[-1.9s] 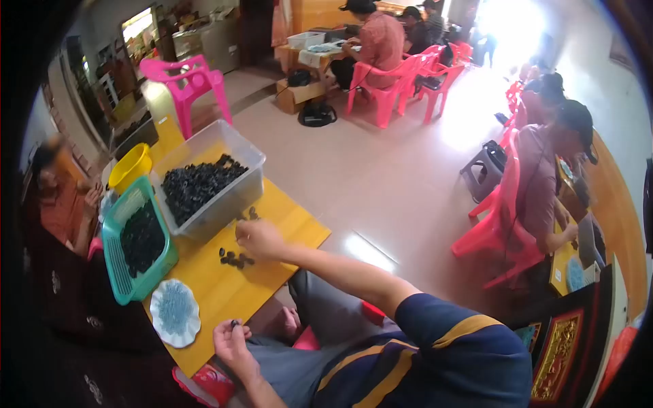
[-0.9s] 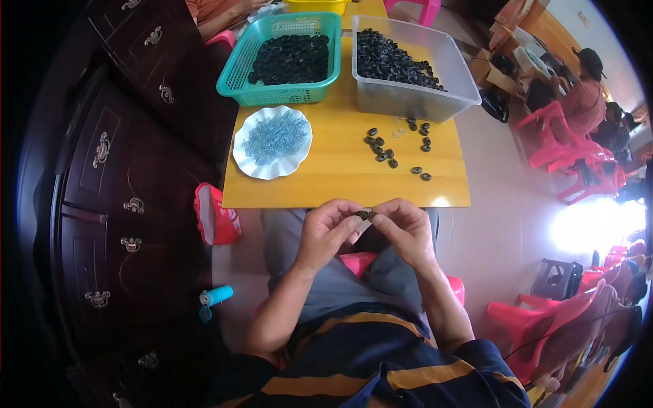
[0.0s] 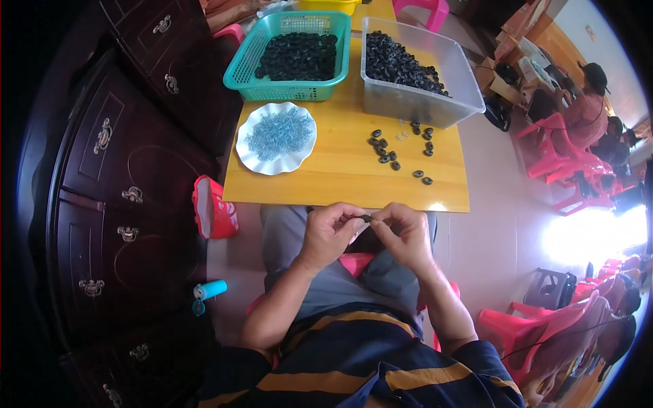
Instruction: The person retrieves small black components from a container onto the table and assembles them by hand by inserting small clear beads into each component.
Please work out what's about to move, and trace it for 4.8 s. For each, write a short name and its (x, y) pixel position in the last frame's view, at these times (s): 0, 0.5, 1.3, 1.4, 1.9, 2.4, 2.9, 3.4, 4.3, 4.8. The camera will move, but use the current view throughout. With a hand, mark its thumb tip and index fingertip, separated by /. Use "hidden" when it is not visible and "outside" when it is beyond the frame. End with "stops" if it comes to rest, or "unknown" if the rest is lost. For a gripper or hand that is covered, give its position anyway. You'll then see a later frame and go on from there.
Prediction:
black oval component: (366, 218) (364, 221) (359, 218) (359, 218) (355, 217) (341, 207) (321, 194) (323, 141) hidden hidden
black oval component: (395, 165) (395, 165) (395, 165) (395, 165) (395, 165) (395, 165) (395, 165) (395, 165) (394, 164) (373, 183)
left hand: (359, 222)/(360, 215) (359, 221)/(364, 217) (360, 225)/(361, 205) (361, 226)/(360, 207) (358, 223)/(357, 208) (346, 212)/(342, 192) (322, 199)/(317, 185) (327, 200)/(314, 180) (333, 208)/(330, 196) (341, 208)/(339, 191)
right hand: (377, 222)/(379, 220) (371, 226)/(368, 221) (374, 217)/(363, 220) (373, 215)/(362, 219) (368, 211)/(358, 219) (349, 200)/(345, 209) (339, 192)/(324, 199) (327, 137)/(332, 149) (396, 150)/(396, 149) (372, 167)/(376, 160)

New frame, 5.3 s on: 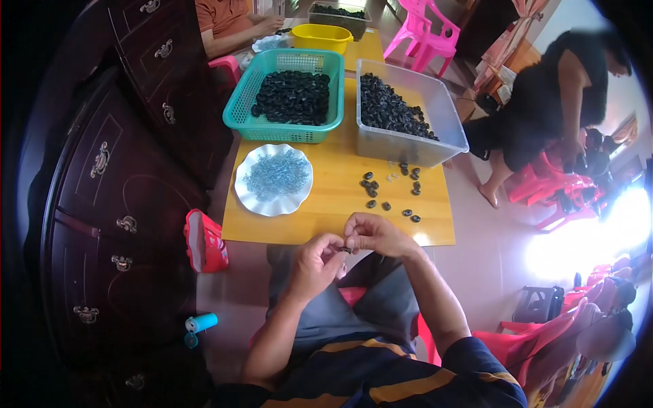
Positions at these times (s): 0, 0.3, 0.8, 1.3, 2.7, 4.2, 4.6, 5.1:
left hand: (347, 256)/(346, 247) (339, 247)/(338, 241) (338, 247)/(340, 241) (336, 244)/(335, 247) (342, 250)/(342, 237) (348, 256)/(348, 248) stops
right hand: (347, 243)/(348, 238) (391, 183)/(393, 177) (389, 183)/(393, 181) (389, 187)/(393, 187) (353, 245)/(350, 242) (358, 245)/(357, 245) (355, 251)/(354, 250) (358, 242)/(355, 246)

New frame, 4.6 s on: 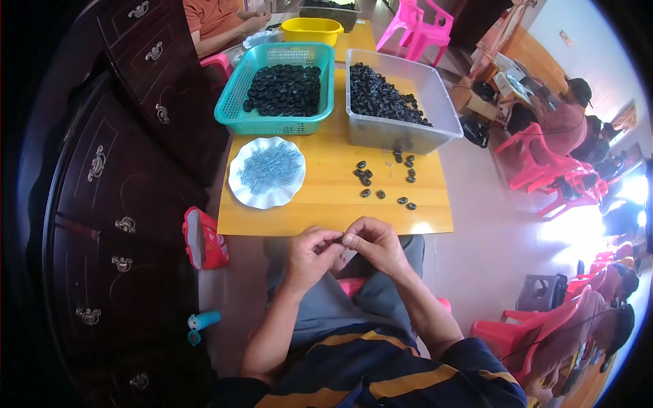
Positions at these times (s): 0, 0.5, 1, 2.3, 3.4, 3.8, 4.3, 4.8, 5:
black oval component half: (363, 177) (363, 177) hidden (343, 225) (339, 235) hidden hidden hidden hidden
left hand: (339, 244)/(339, 236) (341, 244)/(340, 235) (331, 236)/(333, 229) (328, 233)/(332, 226) (331, 238)/(334, 232) (336, 240)/(340, 233) (343, 245)/(339, 219) (344, 245)/(343, 230) (341, 243)/(342, 230)
right hand: (347, 239)/(347, 239) (351, 231)/(348, 235) (366, 179)/(367, 176) (349, 225)/(346, 219) (344, 235)/(344, 236) (347, 238)/(344, 243) (348, 234)/(338, 238) stops

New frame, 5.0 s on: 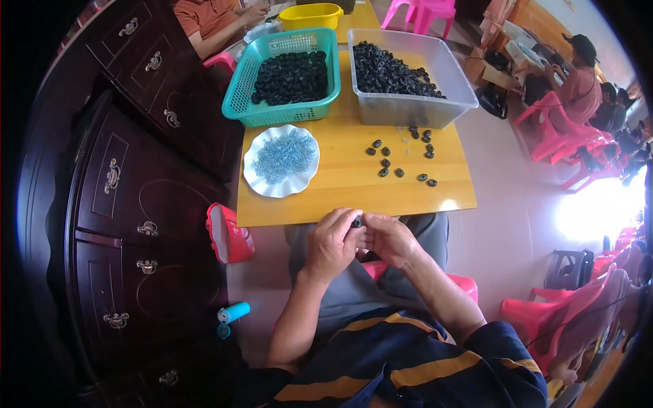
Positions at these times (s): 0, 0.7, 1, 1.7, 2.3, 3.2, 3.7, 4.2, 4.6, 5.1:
black oval component: (356, 221) (356, 222) (356, 197) hidden hidden hidden hidden hidden hidden hidden
small bunch of black components: (386, 163) (386, 163) (386, 163) (386, 163) hidden hidden hidden hidden (422, 176) hidden
left hand: (358, 226)/(358, 212) (359, 228)/(359, 211) (355, 222)/(340, 191) (372, 210)/(362, 188) (408, 183)/(410, 159) (421, 205)/(428, 192) (418, 244)/(427, 234) (425, 243)/(429, 228) (381, 194)/(382, 185) (372, 206)/(372, 202)
right hand: (371, 216)/(358, 219) (368, 214)/(356, 220) (360, 197)/(356, 204) (428, 156)/(430, 148) (414, 177)/(419, 163) (412, 207)/(393, 201) (405, 218)/(400, 217) (402, 224)/(395, 221) (430, 155)/(425, 155) (386, 41)/(373, 53)

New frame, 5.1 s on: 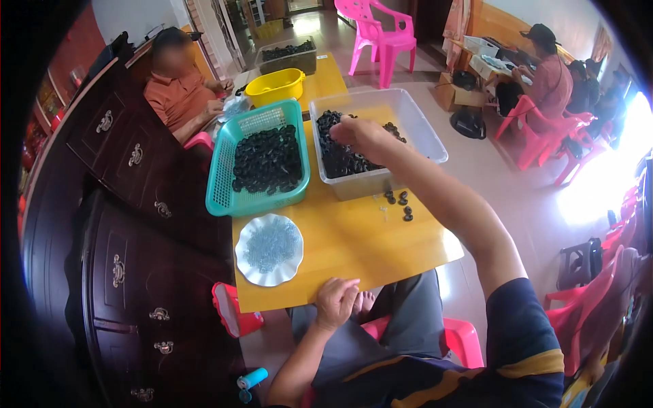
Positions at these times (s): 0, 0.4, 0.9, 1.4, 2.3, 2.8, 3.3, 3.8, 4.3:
handful of black components: hidden hidden hidden hidden hidden (398, 118) (367, 220) (365, 230) (364, 239)
left hand: (356, 286)/(356, 282) (362, 287)/(357, 281) (359, 253)/(359, 243) (379, 180)/(374, 172) (380, 174)/(373, 173) (386, 191)/(386, 175) (382, 254)/(344, 222) (366, 243)/(342, 217) (375, 248)/(342, 216)
right hand: (343, 118)/(333, 133) (379, 124)/(383, 127) (386, 138)/(387, 136) (379, 141)/(384, 149) (383, 157)/(388, 164) (379, 116)/(388, 123) (359, 200)/(359, 214) (355, 227)/(356, 225) (382, 216)/(374, 216)

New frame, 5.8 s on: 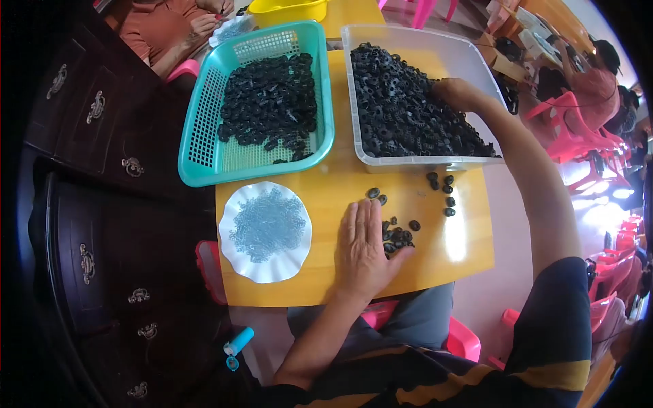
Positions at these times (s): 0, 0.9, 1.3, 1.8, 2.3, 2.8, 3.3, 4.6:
handful of black components: hidden hidden hidden (473, 89) (518, 132) (463, 221) (429, 236) (440, 243)
right hand: (440, 96)/(435, 95) (434, 119)/(438, 126) (438, 117)/(437, 120) (455, 71)/(458, 82) (515, 95)/(502, 106) (455, 216)/(451, 219) (427, 234)/(434, 228) (458, 242)/(471, 225)

